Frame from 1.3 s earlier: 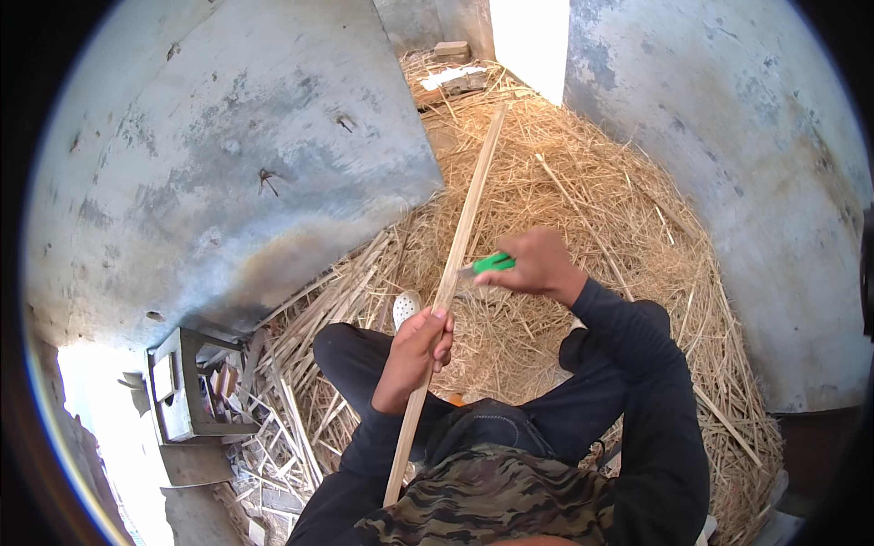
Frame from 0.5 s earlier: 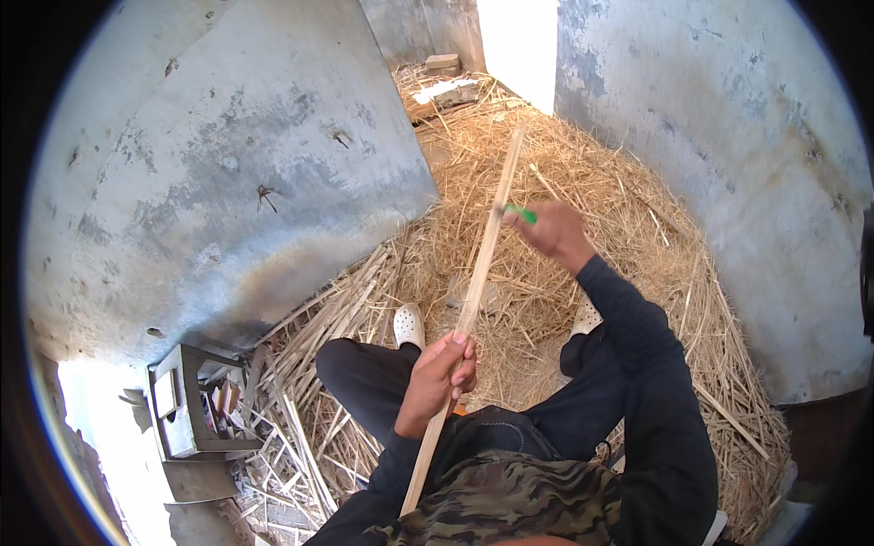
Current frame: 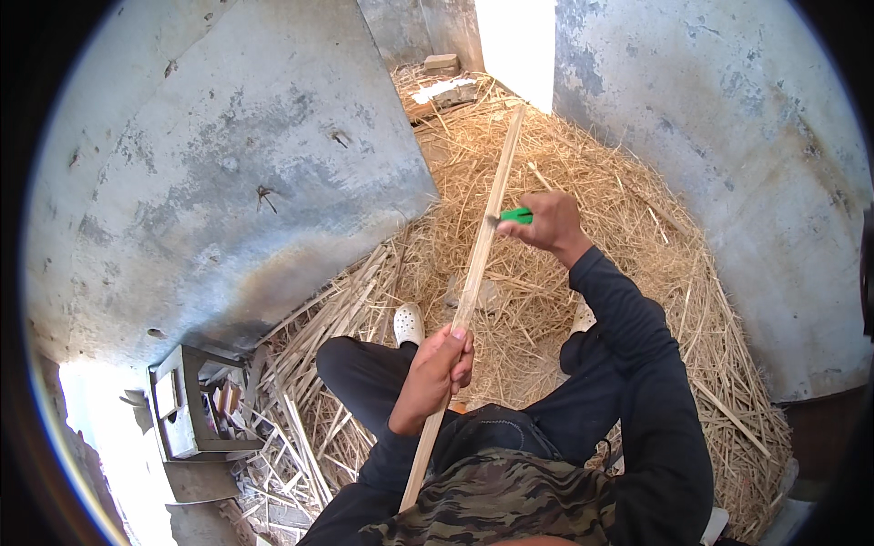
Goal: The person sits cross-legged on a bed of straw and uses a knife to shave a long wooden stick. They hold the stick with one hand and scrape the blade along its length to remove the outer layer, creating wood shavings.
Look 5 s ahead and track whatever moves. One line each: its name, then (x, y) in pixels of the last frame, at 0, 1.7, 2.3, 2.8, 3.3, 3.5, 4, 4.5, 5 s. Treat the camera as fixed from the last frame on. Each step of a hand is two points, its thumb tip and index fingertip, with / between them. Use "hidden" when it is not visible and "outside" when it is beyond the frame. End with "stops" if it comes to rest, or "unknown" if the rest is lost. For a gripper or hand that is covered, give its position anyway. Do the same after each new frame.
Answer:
long pale wooden stick: (468, 300) (466, 293) (463, 295) (473, 313) (499, 321) (497, 321) (453, 286) (458, 297) (491, 326)
green utility knife: (518, 216) (499, 252) (498, 248) (533, 194) (580, 158) (606, 165) (484, 281) (495, 251) (566, 162)
left hand: (461, 329)/(470, 350) (455, 312)/(461, 329) (453, 313)/(458, 332) (452, 351)/(460, 376) (474, 381)/(479, 406) (463, 384)/(472, 405) (441, 304)/(455, 324) (445, 322)/(458, 343) (467, 367)/(475, 392)
right hand: (500, 221)/(534, 218) (481, 268)/(518, 261) (480, 265)/(514, 252) (513, 203)/(548, 202) (575, 149)/(593, 177) (592, 149)/(606, 187) (467, 299)/(507, 278) (483, 255)/(514, 257) (544, 163)/(571, 179)

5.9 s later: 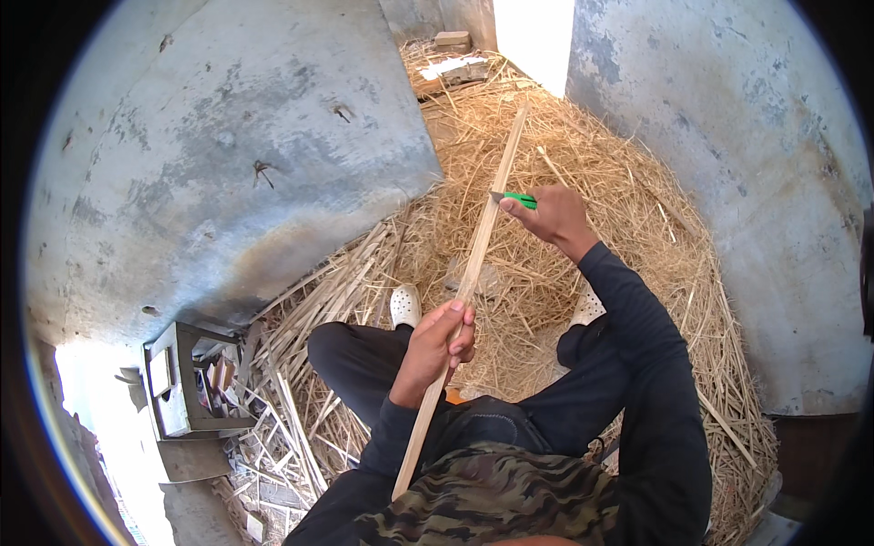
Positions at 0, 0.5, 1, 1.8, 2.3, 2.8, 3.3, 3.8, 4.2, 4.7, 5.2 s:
long pale wooden stick: (467, 289) (483, 305) (478, 312) (486, 326) (458, 285) (464, 285) (462, 289) (468, 319) (449, 292) (454, 301) (466, 329)
green utility knife: (520, 201) (556, 166) (553, 177) (575, 154) (510, 244) (524, 190) (516, 204) (608, 152) (500, 224) (511, 209) (610, 164)
left hand: (453, 297)/(467, 318) (462, 331)/(472, 352) (456, 345)/(468, 368) (468, 380)/(475, 402) (452, 305)/(471, 320) (455, 301)/(471, 319) (457, 315)/(468, 332) (449, 367)/(465, 379) (447, 310)/(466, 320) (457, 335)/(468, 345) (449, 391)/(466, 396)
right hand: (495, 221)/(530, 226) (526, 174)/(553, 195) (528, 184)/(549, 204) (575, 144)/(598, 170) (495, 252)/(533, 246) (500, 205)/(538, 209) (500, 206)/(532, 208) (587, 140)/(604, 178) (480, 242)/(522, 239) (497, 214)/(532, 215) (584, 149)/(607, 181)

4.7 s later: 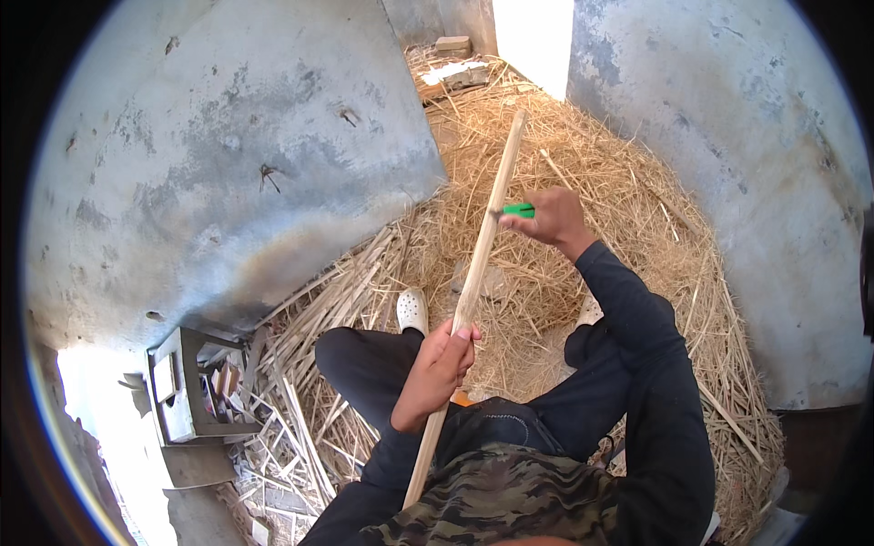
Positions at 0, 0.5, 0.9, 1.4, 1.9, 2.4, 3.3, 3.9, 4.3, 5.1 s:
long pale wooden stick: (467, 300) (479, 328) (467, 290) (459, 287) (460, 292) (481, 311) (473, 283) (499, 319) (454, 292) (464, 291)
green utility knife: (519, 210) (614, 165) (506, 247) (491, 263) (496, 248) (547, 173) (514, 245) (593, 152) (532, 219) (512, 206)
left hand: (471, 334)/(481, 345) (464, 390)/(480, 395) (469, 314)/(484, 308) (461, 309)/(477, 301) (462, 321)/(480, 311) (474, 349)/(492, 344) (465, 318)/(485, 308) (486, 392)/(503, 388) (453, 328)/(467, 311) (464, 323)/(473, 301)
right hand: (505, 216)/(540, 216) (589, 150)/(612, 181) (489, 266)/(527, 255) (474, 288)/(516, 259) (482, 254)/(522, 245) (525, 183)/(562, 189) (493, 269)/(531, 252) (586, 138)/(602, 168) (516, 227)/(546, 233) (486, 226)/(527, 222)

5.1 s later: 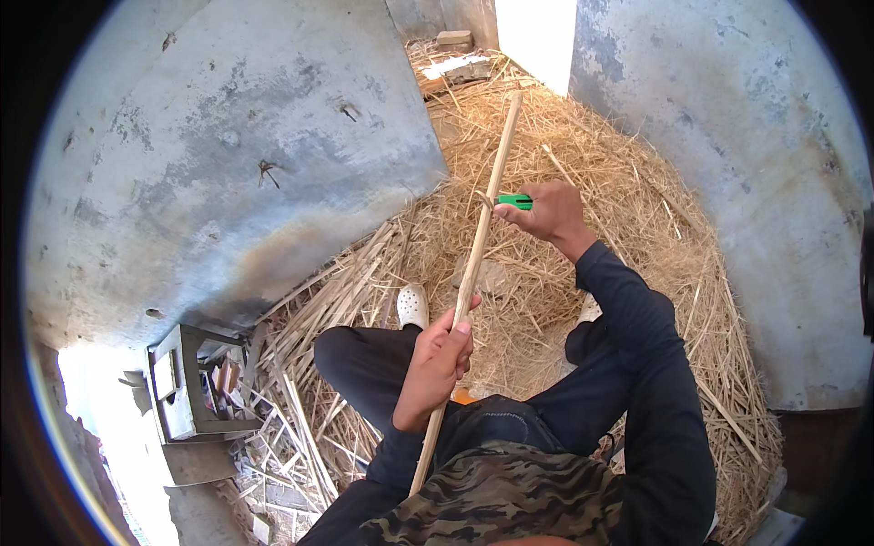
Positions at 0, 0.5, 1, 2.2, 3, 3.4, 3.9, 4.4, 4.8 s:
long pale wooden stick: (467, 289) (499, 318) (464, 286) (474, 288) (500, 315) (448, 344) (488, 303) (459, 318) (471, 291)
green utility knife: (516, 202) (587, 142) (518, 245) (516, 225) (578, 156) (625, 190) (568, 161) (587, 170) (512, 255)
left hand: (466, 322)/(475, 299) (487, 381)/(500, 359) (451, 313)/(467, 296) (463, 323)/(478, 303) (477, 372)/(495, 355) (428, 396)/(452, 382) (454, 381)/(472, 358) (439, 372)/(464, 361) (454, 314)/(480, 307)
right hand: (489, 222)/(530, 218) (569, 140)/(593, 168) (503, 252)/(537, 246) (498, 235)/(533, 227) (560, 158)/(589, 171) (607, 146)/(622, 160) (548, 159)/(578, 181) (567, 165)/(598, 195) (493, 274)/(532, 259)

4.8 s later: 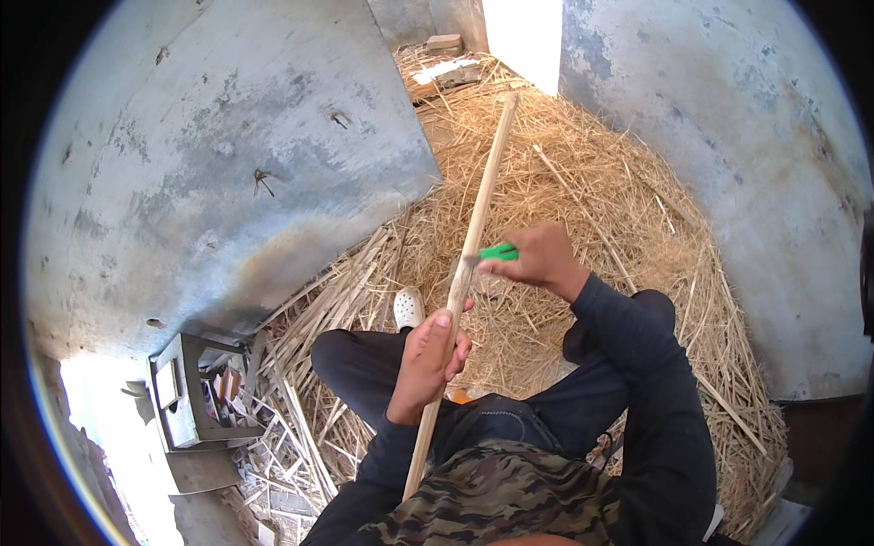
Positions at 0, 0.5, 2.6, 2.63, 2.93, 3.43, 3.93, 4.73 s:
long pale wooden stick: (459, 289) (475, 305) (477, 283) (478, 281) (502, 302) (489, 309) (470, 286) (475, 293)
green utility knife: (500, 254) (545, 173) (517, 214) (517, 213) (572, 155) (590, 158) (518, 207) (526, 193)
left hand: (442, 313)/(470, 305) (455, 348)/(480, 339) (462, 293)/(479, 308) (462, 293)/(478, 308) (470, 341)/(492, 362) (455, 363)/(478, 381) (455, 306)/(474, 317) (460, 318)/(477, 333)
right hand: (481, 273)/(521, 256) (524, 178)/(558, 189) (498, 224)/(531, 224) (499, 218)/(532, 219) (552, 151)/(582, 172) (570, 148)/(594, 179) (500, 217)/(537, 225) (507, 200)/(537, 209)

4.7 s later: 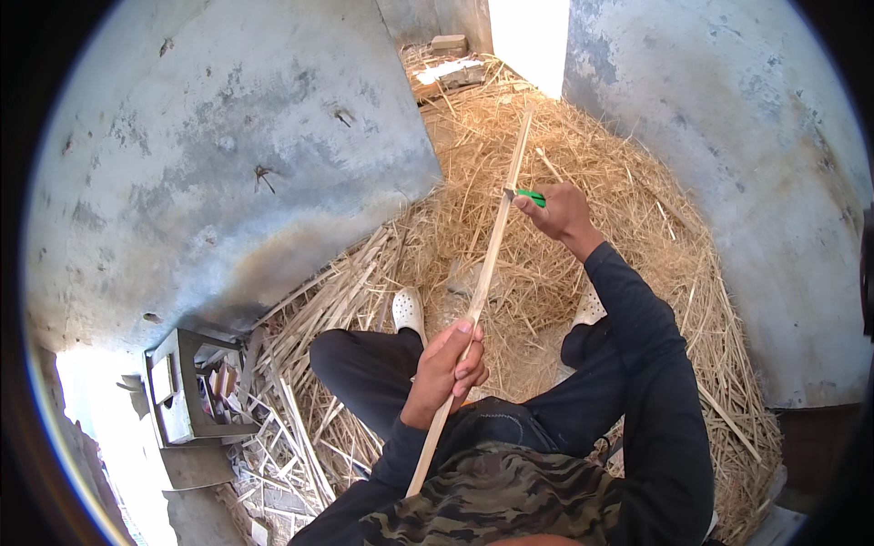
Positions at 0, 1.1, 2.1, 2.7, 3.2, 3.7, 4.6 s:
long pale wooden stick: (479, 298) (468, 273) (484, 300) (462, 292) (456, 282) (496, 322) (480, 280)
green utility knife: (531, 198) (504, 256) (555, 164) (537, 190) (496, 246) (582, 169) (536, 216)
left hand: (464, 322)/(480, 338) (453, 295)/(472, 312) (471, 333)/(484, 349) (456, 318)/(471, 328) (455, 308)/(470, 312) (481, 377)/(492, 378) (475, 300)/(491, 301)
right hand: (512, 205)/(541, 214) (486, 274)/(519, 260) (539, 160)/(561, 180) (519, 192)/(544, 205) (479, 266)/(515, 252) (563, 163)/(587, 189) (522, 225)/(556, 233)

